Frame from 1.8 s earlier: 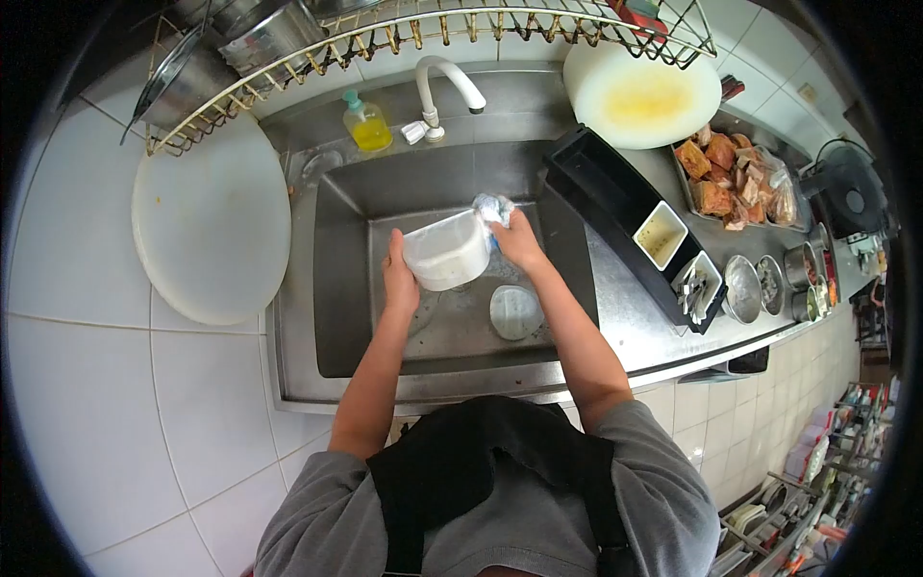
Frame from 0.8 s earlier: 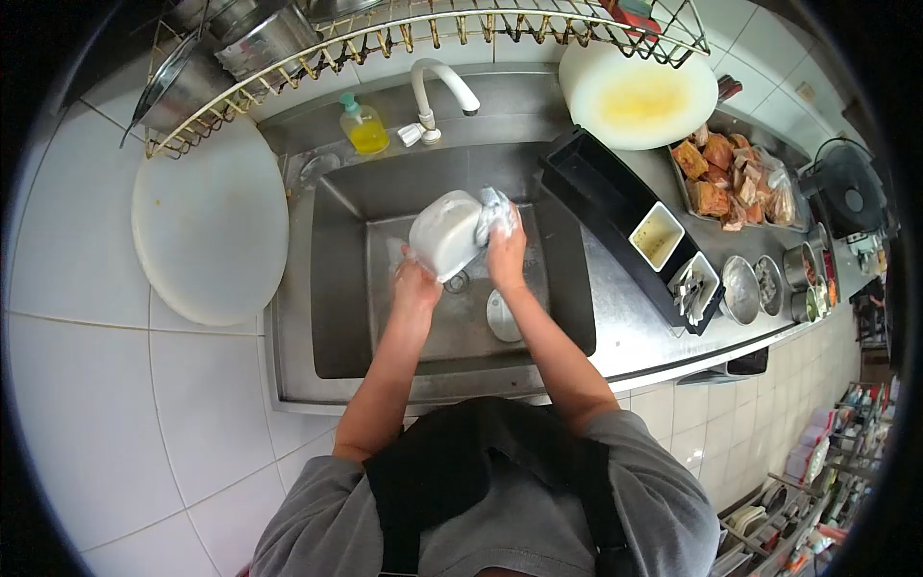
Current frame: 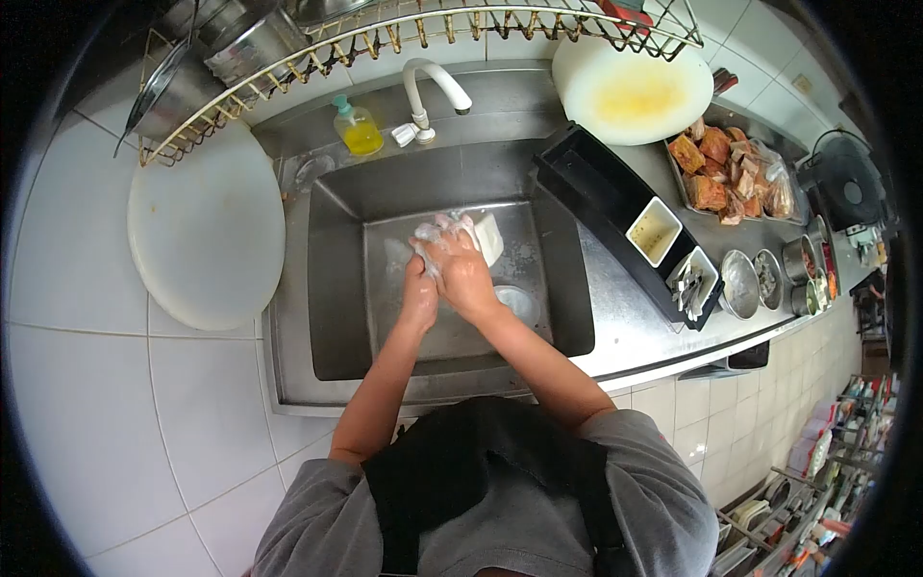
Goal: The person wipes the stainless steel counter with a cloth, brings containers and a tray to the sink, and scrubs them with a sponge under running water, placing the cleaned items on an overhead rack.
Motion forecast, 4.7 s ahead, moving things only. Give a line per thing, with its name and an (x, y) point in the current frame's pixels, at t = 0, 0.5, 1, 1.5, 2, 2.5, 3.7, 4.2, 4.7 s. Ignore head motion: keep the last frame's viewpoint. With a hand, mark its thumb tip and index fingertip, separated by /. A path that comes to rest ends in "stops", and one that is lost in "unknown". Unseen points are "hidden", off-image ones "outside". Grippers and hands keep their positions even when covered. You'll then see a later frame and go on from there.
white rectangular plastic container: (473, 239) (485, 251) (339, 282) (280, 341) stops
white rectangular plastic container: (653, 231) (653, 231) (653, 231) (656, 228) (561, 163) (473, 166) (448, 177) (426, 224) (421, 231)
soapy blue and white sponge: (438, 238) (441, 265) (443, 287) (633, 221) (562, 196) (485, 195) (483, 198) (448, 190) (441, 212)
left hand: (435, 254)/(440, 238) (463, 292)/(466, 281) (353, 328)/(357, 312) (288, 377)/(280, 354) (389, 143)/(388, 130) (402, 127)/(401, 129) (417, 150)/(391, 150) (396, 228)/(420, 218) (391, 238)/(417, 225)
right hand: (436, 256)/(423, 234) (491, 219)/(458, 220) (441, 269)/(436, 276) (633, 215)/(651, 207) (575, 208)/(568, 187) (496, 201)/(484, 189) (468, 201)/(469, 188) (453, 170)/(460, 171) (418, 267)/(416, 249)

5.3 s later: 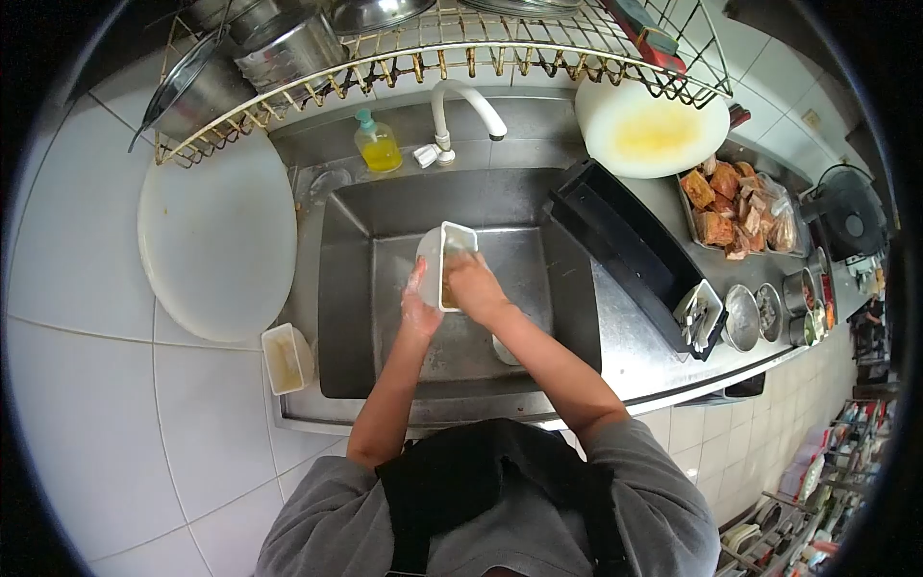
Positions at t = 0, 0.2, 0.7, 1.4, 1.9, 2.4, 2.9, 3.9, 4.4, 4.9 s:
white rectangular plastic container: (450, 263) (438, 270) (444, 259) (444, 275) (441, 277) (449, 284) (467, 268) (271, 367) (304, 362) (288, 366)
soapy blue and white sponge: (453, 264) (459, 293) (436, 266) (443, 307) (461, 253) (472, 246) (451, 277) (479, 300) (578, 305) (631, 302)
left hand: (416, 261)/(439, 251) (407, 269)/(431, 256) (407, 262)/(433, 249) (413, 275)/(441, 273) (405, 255)/(417, 269) (397, 258)/(420, 265) (442, 285)/(447, 272) (288, 407)/(288, 394) (302, 402)/(308, 392) (301, 399)/(288, 388)
right hand: (451, 282)/(446, 278) (466, 299)/(457, 295) (430, 280)/(430, 271) (439, 322)/(440, 298) (458, 262)/(472, 242) (472, 252)/(467, 238) (449, 293)/(446, 270) (488, 281)/(476, 283) (571, 314)/(581, 292) (624, 310)/(637, 291)

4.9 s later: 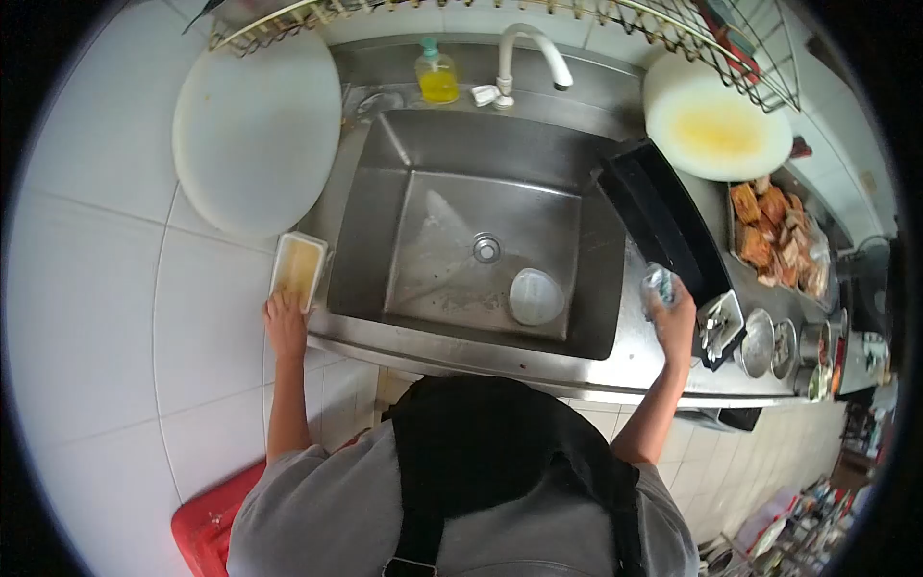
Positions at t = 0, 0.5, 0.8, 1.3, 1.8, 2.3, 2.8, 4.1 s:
white rectangular plastic container: (298, 271) (305, 271) (301, 253) (298, 248) (290, 282) stops
white rectangular plastic container: (720, 325) (720, 325) (720, 325) (720, 325) (720, 325) (711, 313) (723, 298) (671, 347)
soapy blue and white sponge: (659, 286) (600, 255) (592, 248) (574, 260) (729, 269) (725, 284) (730, 277) (651, 350)
bunch of metal spoons: (714, 330) (714, 330) (714, 330) (714, 330) (714, 330) (714, 330) (726, 340) (628, 377)
left hand: (304, 309)/(294, 295) (302, 299)/(291, 294) (286, 279)/(279, 274) (309, 278)/(289, 263) (294, 277)/(273, 278) (423, 229)/(416, 224) (560, 257)/(556, 249) (659, 339)/(648, 322)
right hand: (651, 291)/(668, 277) (594, 259)/(611, 238) (585, 251)/(602, 231) (572, 266)/(585, 247) (720, 266)/(730, 272) (724, 293)/(729, 295) (727, 289)/(734, 291) (639, 363)/(666, 347)

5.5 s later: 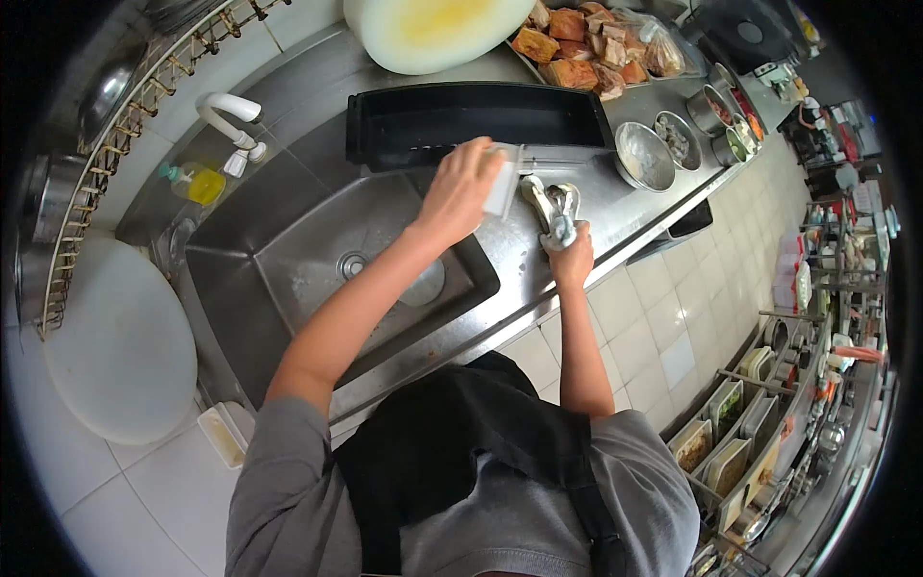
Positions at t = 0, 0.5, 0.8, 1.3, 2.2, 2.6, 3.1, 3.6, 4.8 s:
white rectangular plastic container: (498, 180) (381, 223) (336, 217) (307, 179) (337, 172) (304, 218) (291, 267) (286, 272) (286, 283)
soapy blue and white sponge: (562, 231) (480, 217) (367, 233) (315, 213) (330, 202) (336, 220) (256, 237) (276, 263) (243, 261)
left hand: (481, 192)/(501, 156) (382, 262)/(345, 207) (294, 208)/(280, 180) (229, 147)/(238, 157) (232, 150)/(242, 161) (309, 210)/(280, 195) (256, 269)/(281, 239) (241, 284)/(269, 250) (235, 291)/(257, 253)
right hand: (549, 238)/(574, 226) (461, 226)/(469, 195) (375, 232)/(358, 222) (329, 208)/(314, 199) (341, 197)/(339, 195) (320, 227)/(328, 220) (280, 254)/(265, 231) (288, 277)/(284, 270) (260, 263)/(247, 242)

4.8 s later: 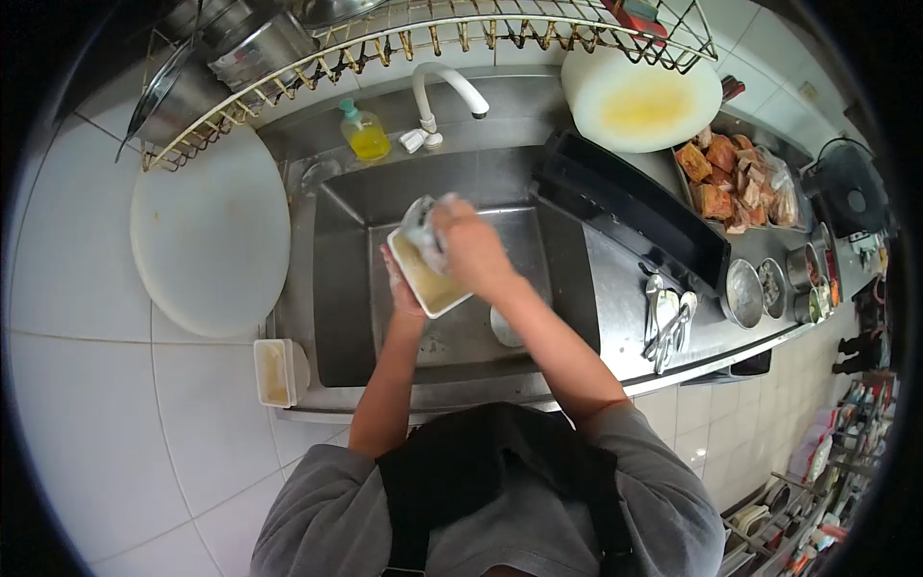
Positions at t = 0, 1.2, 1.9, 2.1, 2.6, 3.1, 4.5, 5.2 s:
white rectangular plastic container: (430, 268) (434, 258) (441, 256) (449, 255) (446, 258) (443, 240) (270, 377) (270, 377)
soapy blue and white sponge: (425, 229) (443, 227) (482, 248) (504, 208) (479, 222) (448, 288) (510, 314) (578, 250)
left hand: (379, 250)/(413, 228) (384, 235)/(415, 220) (393, 229)/(425, 222) (394, 228)/(416, 239) (395, 237)/(411, 243) (410, 250)/(424, 241) (473, 209)/(464, 194) (532, 180)/(530, 176)
right hand: (440, 241)/(438, 216) (444, 257)/(438, 251) (460, 263)/(458, 251) (490, 210)/(497, 205) (483, 215)/(470, 213) (441, 280)/(449, 246) (512, 344)/(510, 323) (583, 248)/(577, 249)

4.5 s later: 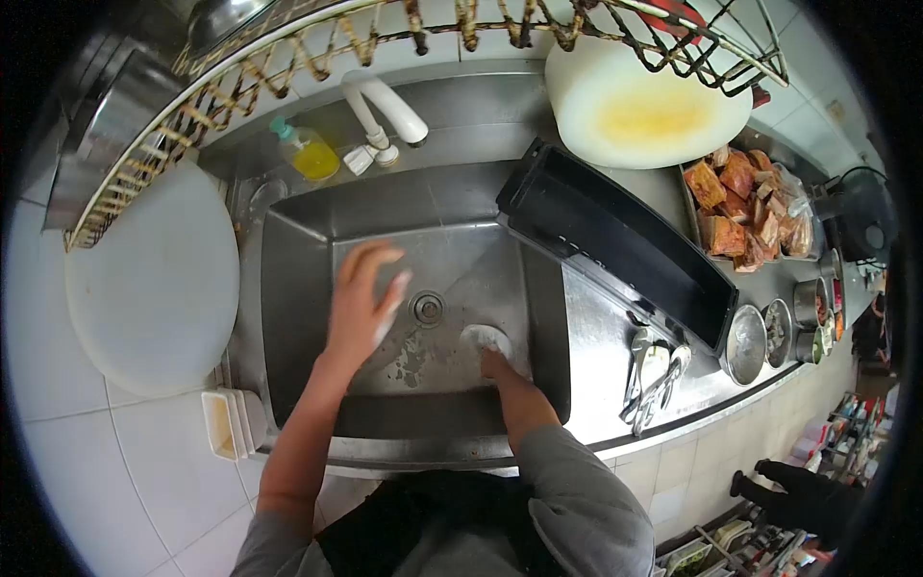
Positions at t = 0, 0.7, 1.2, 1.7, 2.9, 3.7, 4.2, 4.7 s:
soapy blue and white sponge: (483, 340) (537, 345) (534, 249) (574, 259) (379, 364) (359, 335) (379, 321) (637, 274)
long black plastic tray: (617, 245) (605, 258) (435, 329) (464, 357) (490, 342) (487, 342) (491, 352) (470, 329)
left hand: (405, 278)/(395, 255) (492, 225)/(490, 219) (301, 385)/(298, 367) (332, 398)/(330, 376) (357, 379)/(348, 355) (312, 359)/(344, 337) (355, 365)/(356, 349) (343, 369)/(339, 351)
right hand: (484, 374)/(483, 349) (543, 347)/(538, 339) (538, 253)/(536, 235) (578, 251)/(595, 241) (398, 382)/(391, 363) (365, 338)/(366, 319) (411, 337)/(385, 316) (642, 282)/(648, 269)

